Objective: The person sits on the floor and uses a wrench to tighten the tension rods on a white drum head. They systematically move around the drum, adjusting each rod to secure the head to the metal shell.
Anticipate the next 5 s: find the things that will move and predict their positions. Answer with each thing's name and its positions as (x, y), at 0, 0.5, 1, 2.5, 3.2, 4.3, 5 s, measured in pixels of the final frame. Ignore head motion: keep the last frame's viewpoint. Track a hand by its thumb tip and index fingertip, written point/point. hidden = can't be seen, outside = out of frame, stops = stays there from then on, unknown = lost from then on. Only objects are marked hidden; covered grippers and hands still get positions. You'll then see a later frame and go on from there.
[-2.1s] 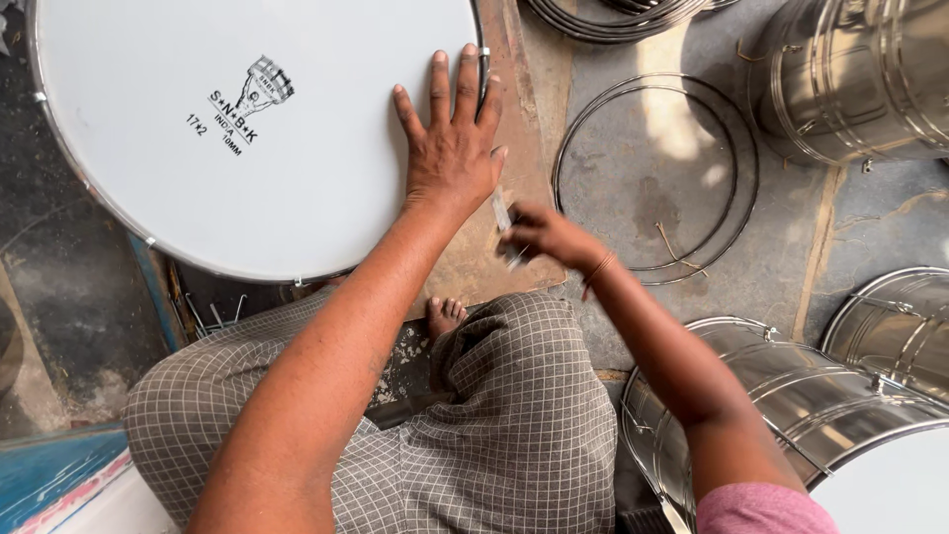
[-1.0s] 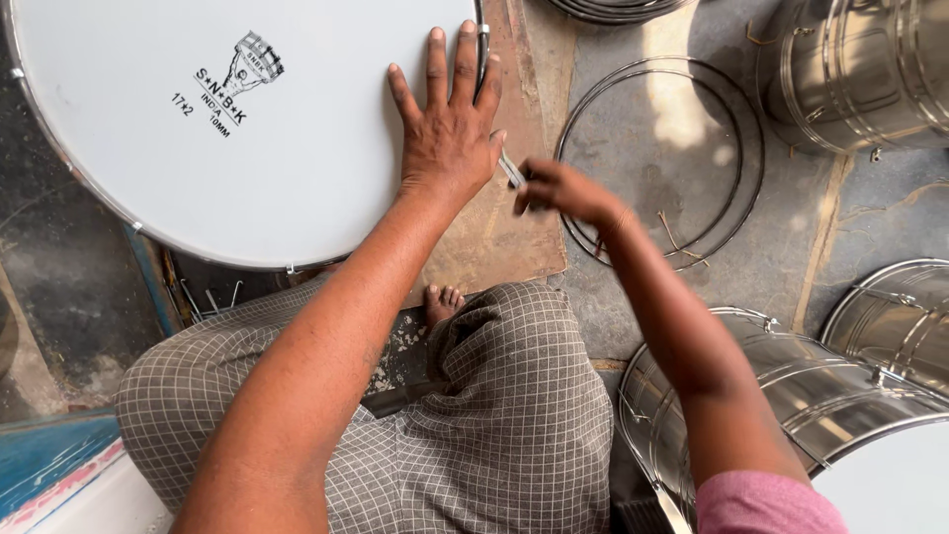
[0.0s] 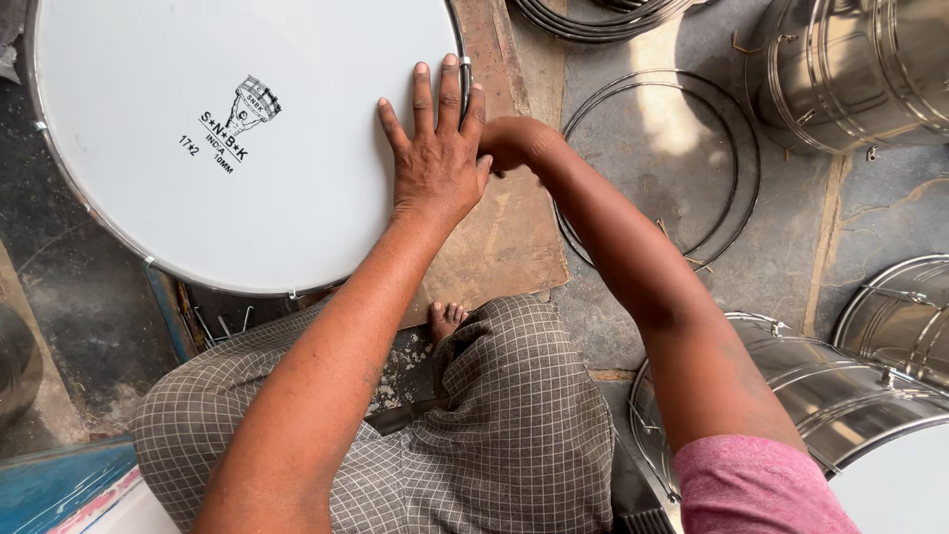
small metal wrench: (441, 264) (445, 262) hidden (480, 245) (490, 200) (495, 225) (498, 211)
left hand: (492, 162)/(478, 86) (487, 158)/(477, 86) (492, 161)/(480, 87) (488, 159)/(475, 87) (490, 165)/(477, 91) (492, 159)/(483, 84) (244, 180)/(156, 138)
right hand: (492, 169)/(495, 170) (439, 247)/(435, 243) (481, 169)/(480, 163) (479, 255)/(480, 248) (476, 210)/(486, 212) (476, 215)/(481, 229) (855, 165)/(847, 130)

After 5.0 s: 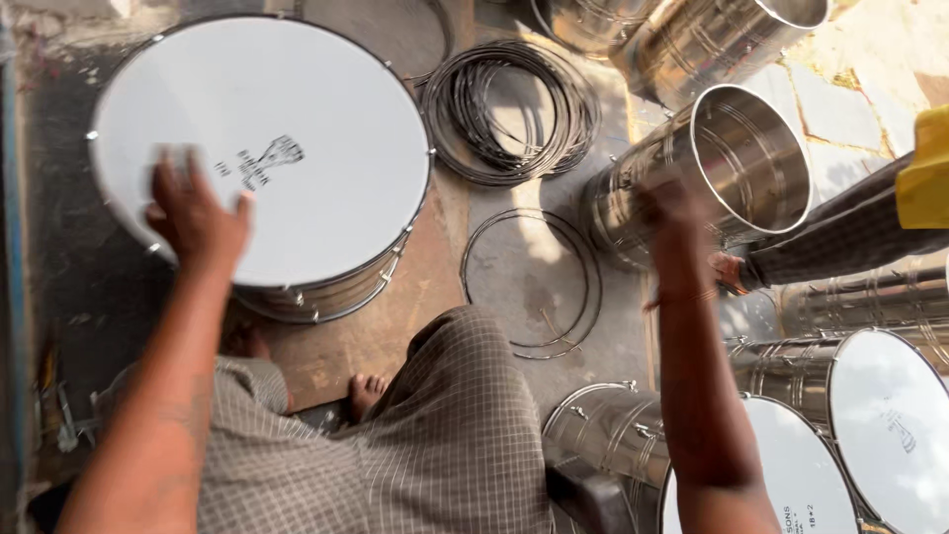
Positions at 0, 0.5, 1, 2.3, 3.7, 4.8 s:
steel drum with white S.N.B.K head: (262, 154) (308, 151) (338, 162) (301, 178) (304, 140) (304, 140)
small metal wrench: (447, 242) (456, 219) (466, 227) (460, 156) (450, 242) hidden
left hand: (245, 196)/(187, 149) (188, 203)/(168, 208) (243, 236)/(225, 239) (336, 297)/(330, 292) (436, 224)/(442, 175) (442, 222)/(443, 173)
right hand: (647, 193)/(642, 180) (436, 226)/(445, 227) (446, 232)/(453, 234) (463, 144)/(461, 145) (450, 243)/(451, 243) (404, 277)/(411, 269)

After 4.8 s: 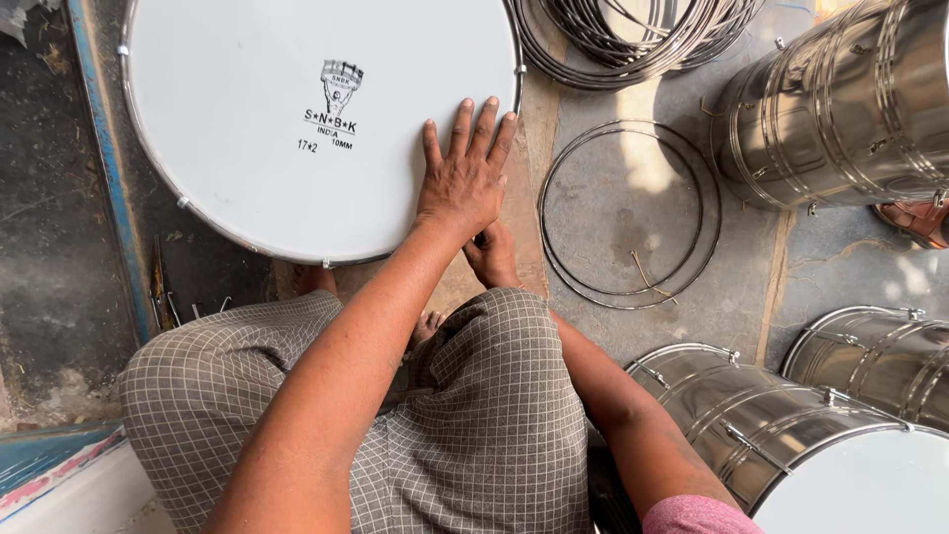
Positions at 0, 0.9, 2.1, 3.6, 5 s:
small metal wrench: hidden hidden (472, 259) (449, 272) (442, 279)
left hand: (504, 179)/(509, 116) (502, 184)/(508, 118) (501, 179)/(507, 114) (494, 175)/(502, 111) (480, 180)/(485, 110)
right hand: (460, 232)/(468, 224) (457, 234)/(470, 215) (469, 263)/(465, 263) (443, 255)/(435, 252) (443, 271)/(432, 260)

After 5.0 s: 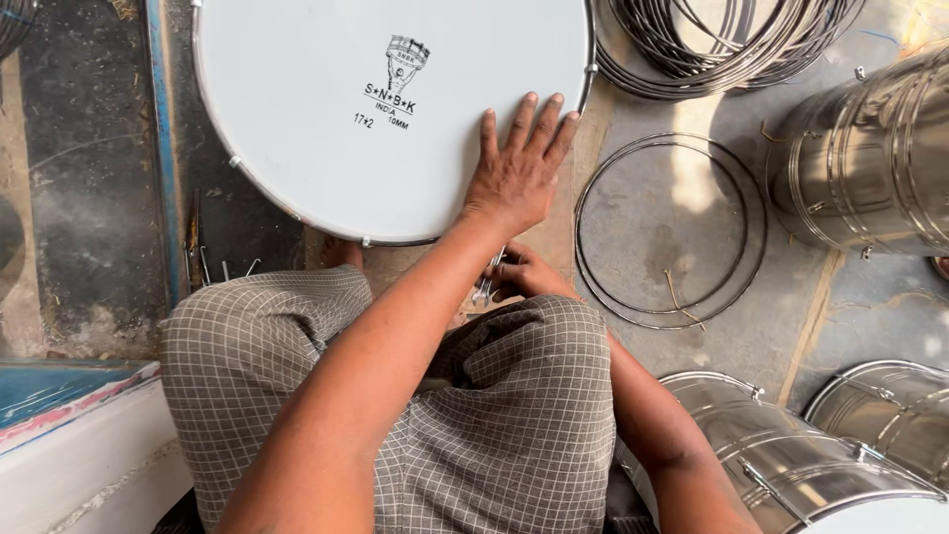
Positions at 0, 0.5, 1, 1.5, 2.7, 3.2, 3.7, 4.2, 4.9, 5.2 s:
steel drum with white S.N.B.K head: (393, 74) (393, 74) (393, 74) (393, 74) (416, 87) (433, 84) (415, 70) (408, 85) (423, 59) (423, 59)
small metal wrench: (489, 274) (526, 237) (507, 271) (506, 263) (623, 163) (597, 186) (636, 109) (642, 99) (609, 244) (536, 256)
left hand: (549, 182)/(571, 112) (544, 178)/(568, 116) (543, 177)/(567, 116) (540, 183)/(565, 120) (264, 145)/(221, 132) (293, 111)/(277, 108) (334, 183)/(325, 177) (360, 220)/(360, 226) (512, 198)/(481, 197) (638, 186)/(644, 102)
right hand: (492, 266)/(482, 253) (525, 239)/(521, 242) (504, 275)/(504, 269) (504, 258)/(497, 257) (600, 188)/(604, 190) (571, 192)/(596, 199) (607, 115)/(628, 131) (628, 100)/(631, 118) (595, 251)/(605, 242) (531, 263)/(539, 258)

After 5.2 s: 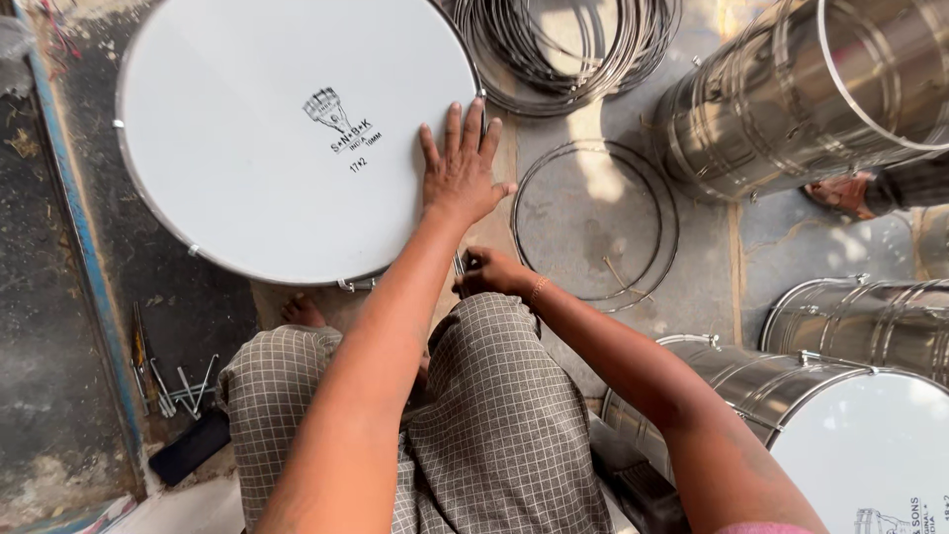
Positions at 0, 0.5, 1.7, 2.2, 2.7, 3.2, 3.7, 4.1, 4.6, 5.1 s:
small metal wrench: (460, 270) (480, 239) (440, 293) (443, 287) (446, 281) (454, 281) (461, 281) (448, 279) (444, 282) (439, 286)
left hand: (515, 181)/(492, 114) (498, 186)/(487, 126) (485, 181)/(471, 135) (489, 185)/(478, 139) (484, 182)/(473, 137) (482, 189)/(473, 142) stops
right hand: (457, 277)/(463, 271) (476, 244)/(476, 244) (437, 280)/(428, 272) (485, 225)/(487, 231) (436, 287)/(428, 274) (471, 222)/(476, 225) (461, 292)/(465, 289) (439, 274)/(431, 272) (480, 216)/(481, 214) (427, 282)/(422, 273)

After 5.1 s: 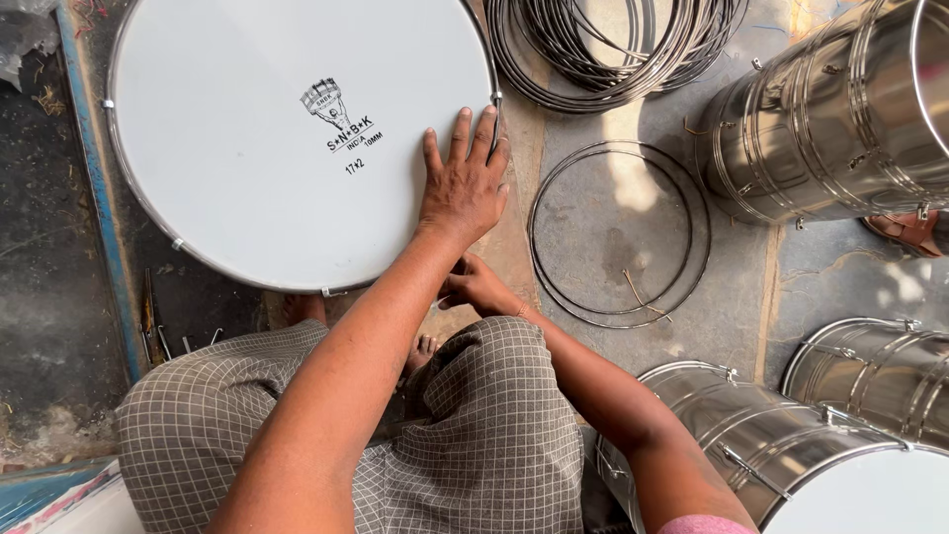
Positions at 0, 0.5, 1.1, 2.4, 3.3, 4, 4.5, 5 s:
steel drum with white S.N.B.K head: (302, 111) (302, 111) (302, 111) (302, 111) (374, 135) (350, 107) (293, 95) (293, 95)
small metal wrench: (449, 285) (454, 287) (459, 289) (615, 306) (500, 309) (536, 195) (526, 197) (465, 266)
left hand: (504, 190)/(502, 140) (503, 189)/(500, 138) (502, 187)/(503, 135) (417, 197)/(344, 153) (272, 220)/(197, 214) (315, 252)/(317, 248) (412, 301)/(405, 313) (548, 178)/(535, 103)
right hand: (437, 280)/(433, 268) (483, 205)/(484, 199) (455, 291)/(452, 279) (618, 316)/(618, 319) (492, 299)/(499, 293) (517, 183)/(529, 185) (517, 203)/(514, 199) (462, 258)/(455, 246)

